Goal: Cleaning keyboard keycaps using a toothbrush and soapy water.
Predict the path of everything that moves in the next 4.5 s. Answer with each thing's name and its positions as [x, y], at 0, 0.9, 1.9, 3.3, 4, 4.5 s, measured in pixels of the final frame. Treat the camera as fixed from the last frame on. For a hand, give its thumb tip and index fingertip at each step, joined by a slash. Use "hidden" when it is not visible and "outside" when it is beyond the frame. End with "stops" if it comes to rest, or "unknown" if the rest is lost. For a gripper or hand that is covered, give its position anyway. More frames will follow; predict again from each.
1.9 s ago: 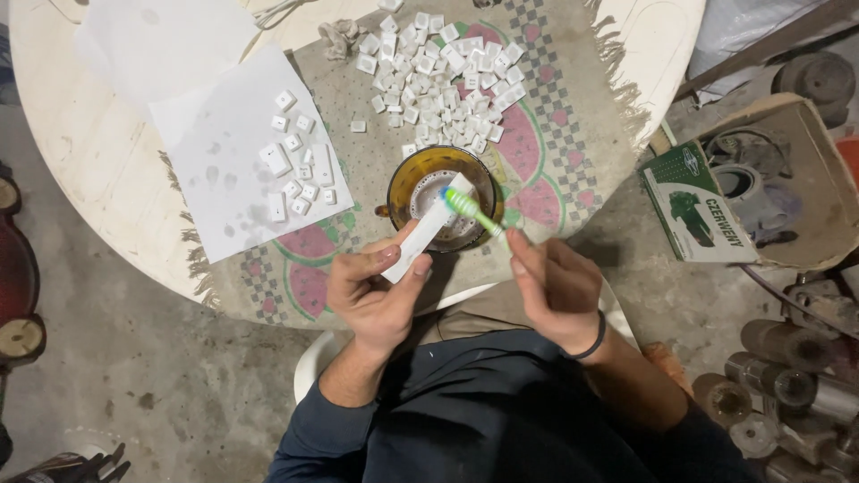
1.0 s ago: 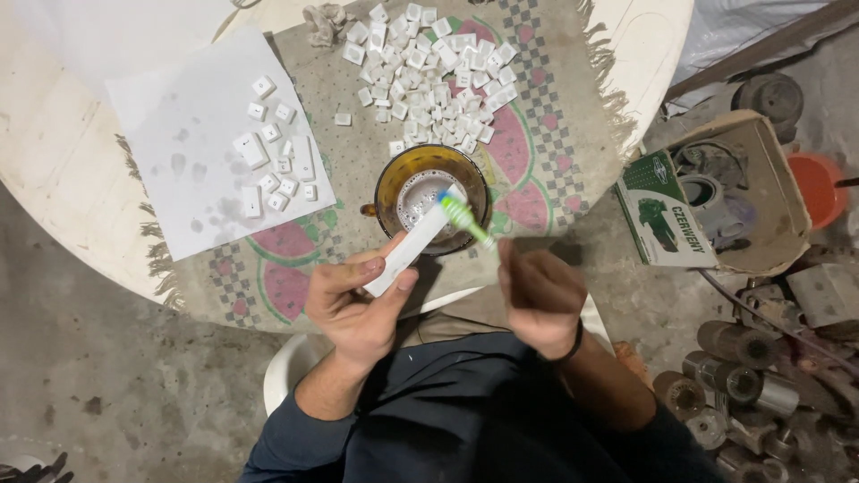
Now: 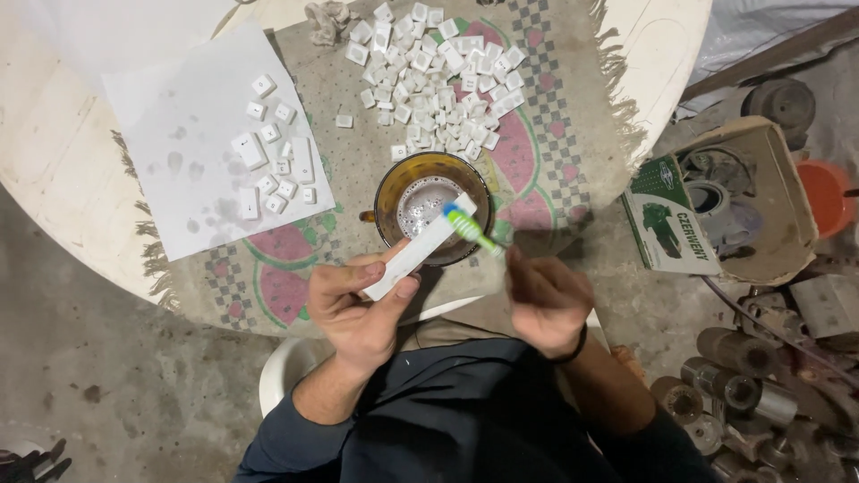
long white spacebar keycap: [421, 247] [417, 246] [426, 238] [426, 240] [411, 209] [396, 211]
green and white toothbrush: [495, 248] [461, 278] [487, 248] [508, 224] [494, 231] [502, 227]
left hand: [409, 286]/[369, 275] [404, 282]/[368, 278] [411, 273]/[387, 277] [414, 265]/[389, 273] [382, 212]/[374, 191] [366, 215]/[357, 201]
right hand: [504, 288]/[509, 277] [500, 280]/[501, 275] [500, 287]/[496, 258] [522, 246]/[521, 226] [519, 249]/[509, 233] [522, 249]/[514, 233]

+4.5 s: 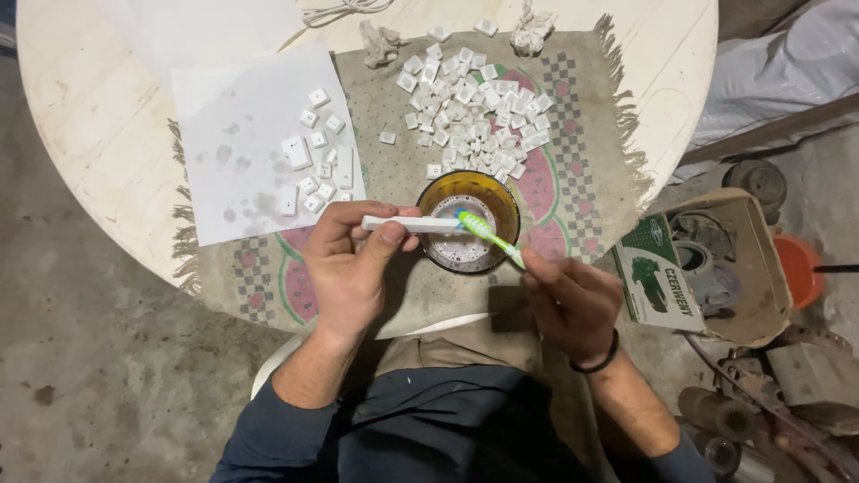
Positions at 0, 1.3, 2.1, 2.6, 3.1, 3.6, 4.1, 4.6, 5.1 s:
long white spacebar keycap: [421, 224] [458, 218] [451, 221] [480, 236] [448, 216] [455, 226] [465, 225] [471, 236] [480, 234]
green and white toothbrush: [511, 251] [518, 249] [523, 240] [493, 252] [510, 242] [541, 219] [513, 254] [491, 276] [519, 252]
left hand: [396, 224]/[388, 211] [413, 236]/[412, 223] [408, 242]/[402, 229] [452, 269]/[441, 221] [434, 256]/[437, 219] [433, 263]/[439, 225] [435, 261]/[446, 227] [438, 267]/[456, 238] [439, 266]/[468, 245]
right hand: [527, 273]/[523, 255] [525, 269]/[524, 265] [522, 268]/[523, 250] [505, 268]/[509, 247] [521, 264]/[521, 243] [543, 248]/[546, 230] [520, 272]/[520, 264] [516, 282]/[508, 284] [535, 262]/[536, 257]

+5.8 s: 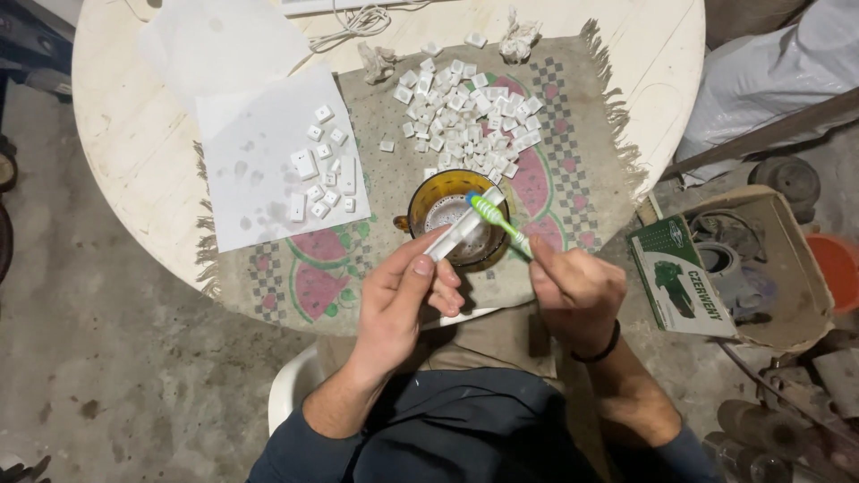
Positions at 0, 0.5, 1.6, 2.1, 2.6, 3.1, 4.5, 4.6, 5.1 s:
long white spacebar keycap: [463, 225] [453, 227] [416, 221] [450, 265] [438, 282] [452, 285] [441, 323] [458, 335] [457, 299]
green and white toothbrush: [519, 239] [530, 232] [468, 280] [499, 294] [512, 292] [530, 293] [552, 312] [526, 320] [520, 300]
left hand: [423, 262]/[447, 236] [409, 256]/[440, 230] [420, 271]/[441, 244] [443, 312]/[465, 287] [421, 322]/[439, 286] [427, 328]/[450, 288] [409, 333]/[433, 324] [424, 344]/[448, 335] [429, 324]/[457, 304]
right hand: [539, 260]/[536, 238] [548, 253]/[544, 235] [483, 300]/[479, 276] [516, 313]/[516, 296] [530, 314]/[521, 300] [558, 310]/[555, 295] [611, 327]/[563, 311] [586, 325]/[540, 314] [568, 318]/[528, 309]

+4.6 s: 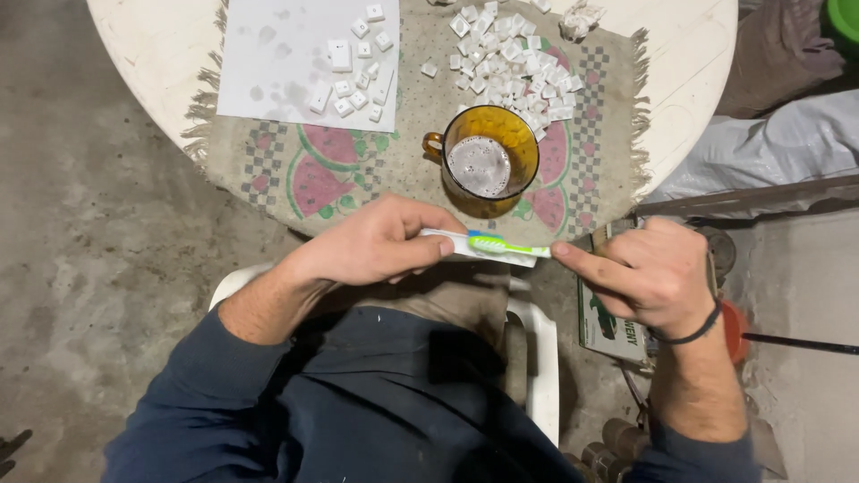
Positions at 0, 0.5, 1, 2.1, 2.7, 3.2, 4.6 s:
long white spacebar keycap: [478, 248] [483, 218] [490, 177] [455, 159] [430, 181] [392, 172] [371, 220]
green and white toothbrush: [540, 252] [538, 234] [511, 224] [508, 229] [482, 240] [468, 241] [459, 275]
left hand: [446, 248]/[465, 250] [451, 234]/[478, 226] [450, 219]/[478, 191] [462, 207]/[482, 186] [436, 198]/[460, 176] [410, 193]/[432, 167] [378, 241]/[398, 222]
right hand: [591, 268]/[560, 244] [575, 261]/[548, 238] [520, 257]/[519, 230] [513, 256]/[523, 231] [486, 263]/[494, 241] [475, 260]/[484, 238] [471, 284]/[472, 275]

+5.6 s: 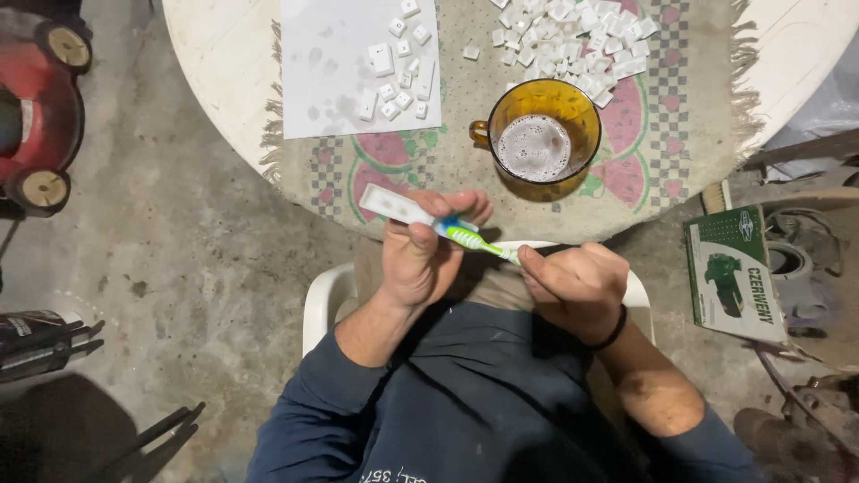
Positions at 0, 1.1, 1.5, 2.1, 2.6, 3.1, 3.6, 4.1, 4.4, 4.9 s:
long white spacebar keycap: [416, 215] [429, 190] [412, 190] [531, 142] [537, 144] [526, 140] [541, 135] [554, 140] stops
green and white toothbrush: [506, 254] [563, 112] [546, 122] [591, 176] [630, 163] [610, 164] [619, 162] [618, 172] [648, 161] [633, 169]
left hand: [423, 238]/[446, 218] [414, 214]/[418, 175] [405, 210]/[412, 182] [517, 172]/[539, 123] [532, 177]/[555, 122] [519, 169]/[535, 136] [518, 170]/[516, 70] [529, 177]/[540, 70] [533, 178]/[547, 69] [535, 179]/[548, 68]
right hand: [522, 265]/[520, 253] [612, 125]/[583, 106] [595, 133]/[565, 111] [607, 215]/[605, 182] [624, 203]/[632, 179] [609, 200]/[615, 173] [621, 204]/[625, 177] [634, 211]/[638, 183] [645, 211]/[654, 178] [634, 214]/[645, 182]

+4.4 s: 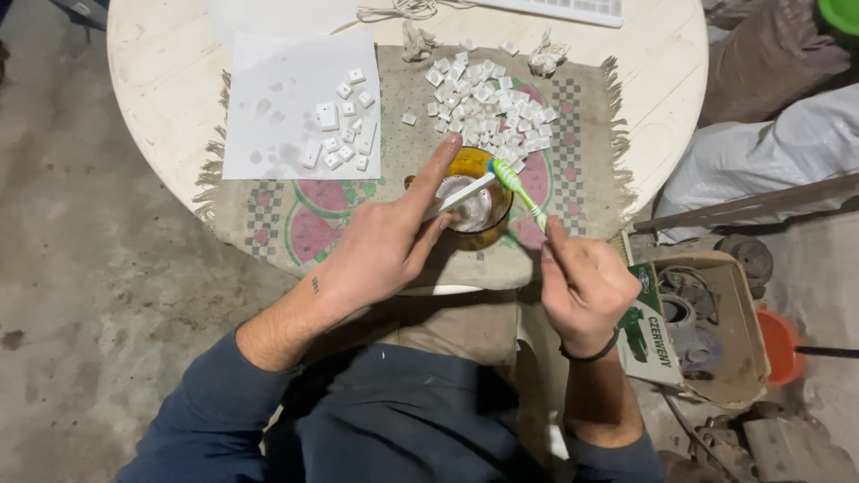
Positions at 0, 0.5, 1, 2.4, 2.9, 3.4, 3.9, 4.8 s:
long white spacebar keycap: [460, 195] [462, 191] [433, 188] [453, 194] [457, 197] [443, 172] [436, 192] [445, 184]
green and white toothbrush: [537, 213] [527, 220] [506, 235] [524, 255] [524, 261] [528, 230] [502, 189] [499, 218]
left hand: [448, 224]/[449, 140] [449, 225]/[451, 139] [438, 226]/[436, 193] [466, 225]/[470, 203] [468, 232]/[474, 210] [433, 219]/[448, 200] [410, 203]/[416, 191] [433, 199]/[420, 191]
right hand: [540, 254]/[541, 226] [532, 256]/[535, 229] [519, 259]/[525, 235] [532, 268]/[537, 254] [531, 274]/[540, 260] [551, 253]/[553, 232] [530, 194]/[518, 192] [504, 258]/[506, 231]

